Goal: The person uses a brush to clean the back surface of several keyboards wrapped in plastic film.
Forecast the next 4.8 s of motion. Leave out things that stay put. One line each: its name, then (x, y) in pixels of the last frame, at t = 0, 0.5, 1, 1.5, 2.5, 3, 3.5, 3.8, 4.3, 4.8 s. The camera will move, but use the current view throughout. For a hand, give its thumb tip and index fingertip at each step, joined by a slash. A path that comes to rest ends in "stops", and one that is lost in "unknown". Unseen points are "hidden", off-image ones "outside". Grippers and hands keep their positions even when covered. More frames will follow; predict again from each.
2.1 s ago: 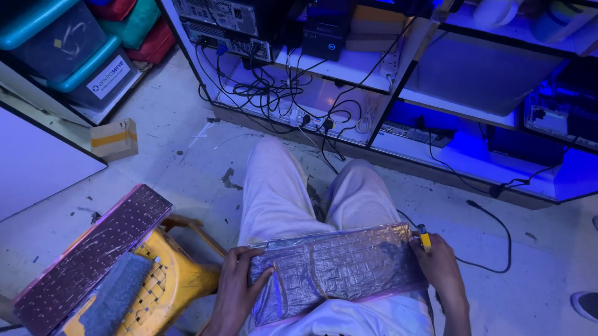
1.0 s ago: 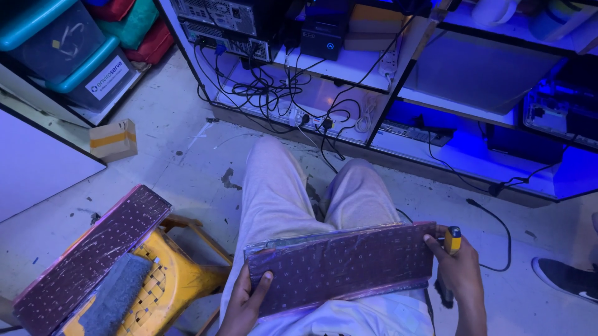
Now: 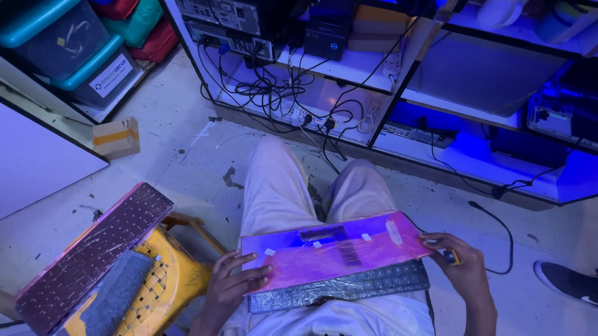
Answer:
paintbrush with yellow handle: (450, 255) (470, 258) (322, 259) (371, 219) (457, 247) (430, 250) (456, 246) (462, 248) (361, 257) (317, 269)
left hand: (263, 286)/(268, 282) (260, 292)/(264, 272) (283, 296)/(247, 233) (281, 296)/(248, 234) (260, 262)/(246, 233) (248, 259)/(245, 242) (249, 285)/(251, 288) (253, 313)/(269, 300) (284, 313)/(264, 241) (284, 315)/(266, 246)
right hand: (427, 256)/(428, 250) (457, 240)/(453, 235) (326, 250)/(324, 249) (366, 216)/(369, 213) (452, 220)/(451, 227) (411, 226)/(413, 221) (442, 253)/(431, 237) (445, 248)/(444, 239) (358, 251)/(357, 252) (320, 254)/(319, 261)

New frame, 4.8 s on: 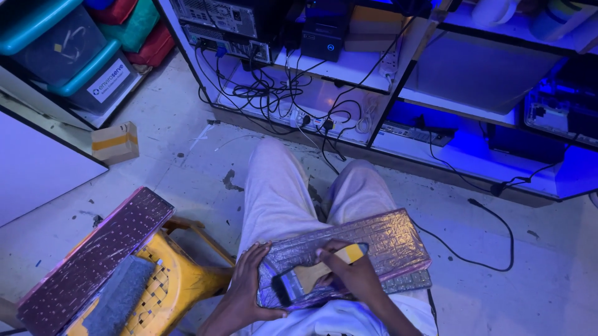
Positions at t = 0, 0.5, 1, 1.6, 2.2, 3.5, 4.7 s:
paintbrush with yellow handle: (320, 271) (478, 230) (346, 243) (483, 246) (462, 254) (471, 256) (311, 299)
pink-backed keyboard in plastic film: (340, 259) (340, 259) (340, 259) (336, 258) (340, 259) (332, 264) (289, 182)
left hand: (287, 317)/(268, 248) (287, 317)/(271, 247) (288, 318)/(273, 250) (311, 299)/(296, 250) (356, 290)/(336, 234) (349, 295)/(327, 234) (302, 202)/(293, 168)
right hand: (322, 255)/(321, 262) (482, 214)/(488, 220) (354, 229)/(348, 229) (498, 235)/(491, 242) (467, 241)/(466, 249) (480, 236)/(475, 237) (322, 322)/(319, 316)

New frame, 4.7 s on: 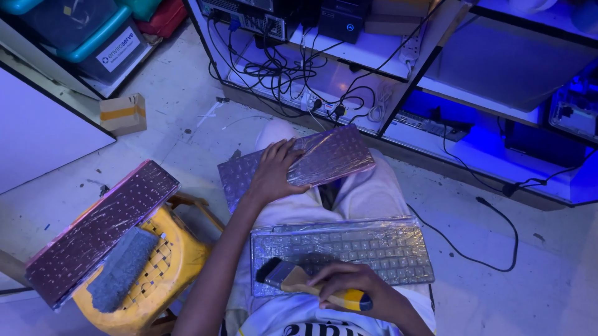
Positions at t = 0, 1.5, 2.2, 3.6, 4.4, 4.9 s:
paintbrush with yellow handle: (313, 286) (336, 287) (404, 254) (463, 269) (342, 252) (365, 254)
right hand: (323, 309)/(320, 303) (351, 303)/(346, 298) (410, 272)/(407, 266) (479, 283)/(478, 276) (355, 235)/(348, 236) (378, 243)/(370, 246)

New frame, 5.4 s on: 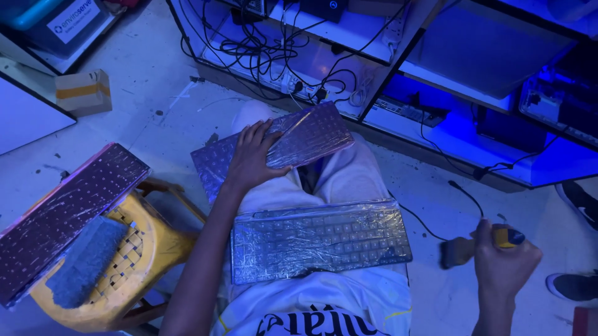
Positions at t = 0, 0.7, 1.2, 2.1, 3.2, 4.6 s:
paintbrush with yellow handle: (481, 244) (449, 251) (447, 250) (433, 222) (427, 204) (357, 233)
silver-backed dark keyboard in plastic film: (320, 243) (318, 242) (319, 242) (329, 236) stops
right hand: (488, 221)/(490, 227) (427, 261)/(397, 239) (421, 258)/(403, 235) (407, 207)/(403, 204) (426, 187)/(425, 195) (375, 222)/(372, 220)

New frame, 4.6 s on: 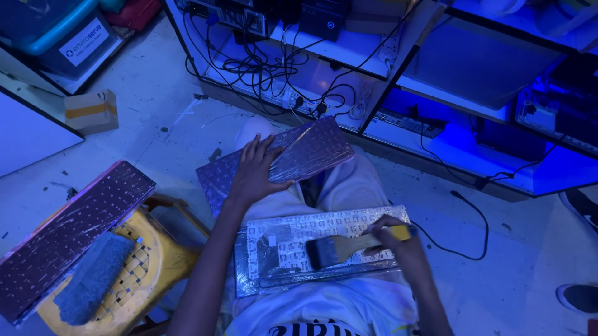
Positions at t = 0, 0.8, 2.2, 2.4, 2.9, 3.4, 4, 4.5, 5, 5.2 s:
paintbrush with yellow handle: (360, 244) (323, 252) (446, 237) (483, 231) (396, 140) (347, 131) (420, 8) outside hidden hidden
pink-backed keyboard in plastic film: (277, 164) (275, 165) (266, 170) (264, 171) (264, 163) (263, 150) (266, 172) (269, 169) (275, 168) (274, 167)
silver-backed dark keyboard in plastic film: (329, 243) (329, 243) (343, 245) (361, 237) (284, 170) (166, 171) (270, 188) (275, 191) (280, 191) (279, 189)
left hand: (292, 182)/(282, 148) (291, 183)/(281, 148) (293, 182)/(280, 144) (288, 168)/(287, 155) (288, 179)/(280, 130) (268, 179)/(198, 87) (297, 208)/(285, 155) (301, 209)/(288, 163) (278, 188)/(290, 165) (278, 187)/(289, 163)
right hand: (377, 232)/(374, 231) (341, 239)/(335, 243) (432, 220)/(431, 216) (472, 219)/(476, 208) (387, 128)/(388, 129) (338, 121)/(332, 124) outside outside outside outside

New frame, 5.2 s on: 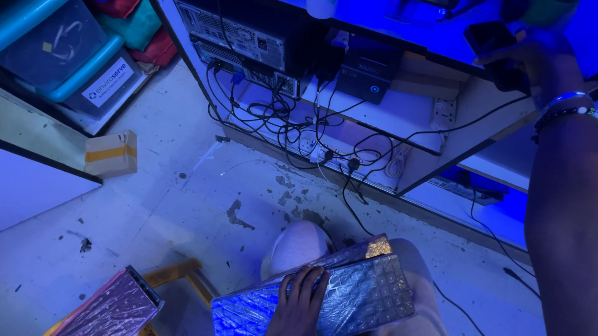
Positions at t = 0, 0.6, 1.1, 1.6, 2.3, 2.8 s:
paintbrush with yellow handle: hidden hidden hidden (402, 234) (436, 259) (449, 292)
pink-backed keyboard in plastic film: (308, 273) (310, 273) (309, 273) (308, 282) (339, 302) (351, 309)
silver-backed dark keyboard in plastic film: (313, 301) (313, 299) (313, 299) (311, 296) (336, 285) (350, 297)
left hand: (312, 299)/(326, 273) (314, 298)/(325, 273) (335, 335)/(328, 270) (343, 328)/(324, 265) (256, 299)/(246, 270) (281, 304)/(269, 267)
right hand: (490, 56)/(508, 30) (491, 56)/(512, 50) (482, 62)/(509, 42) (388, 231)/(390, 235) (425, 264)/(423, 254) (443, 288)/(438, 291)

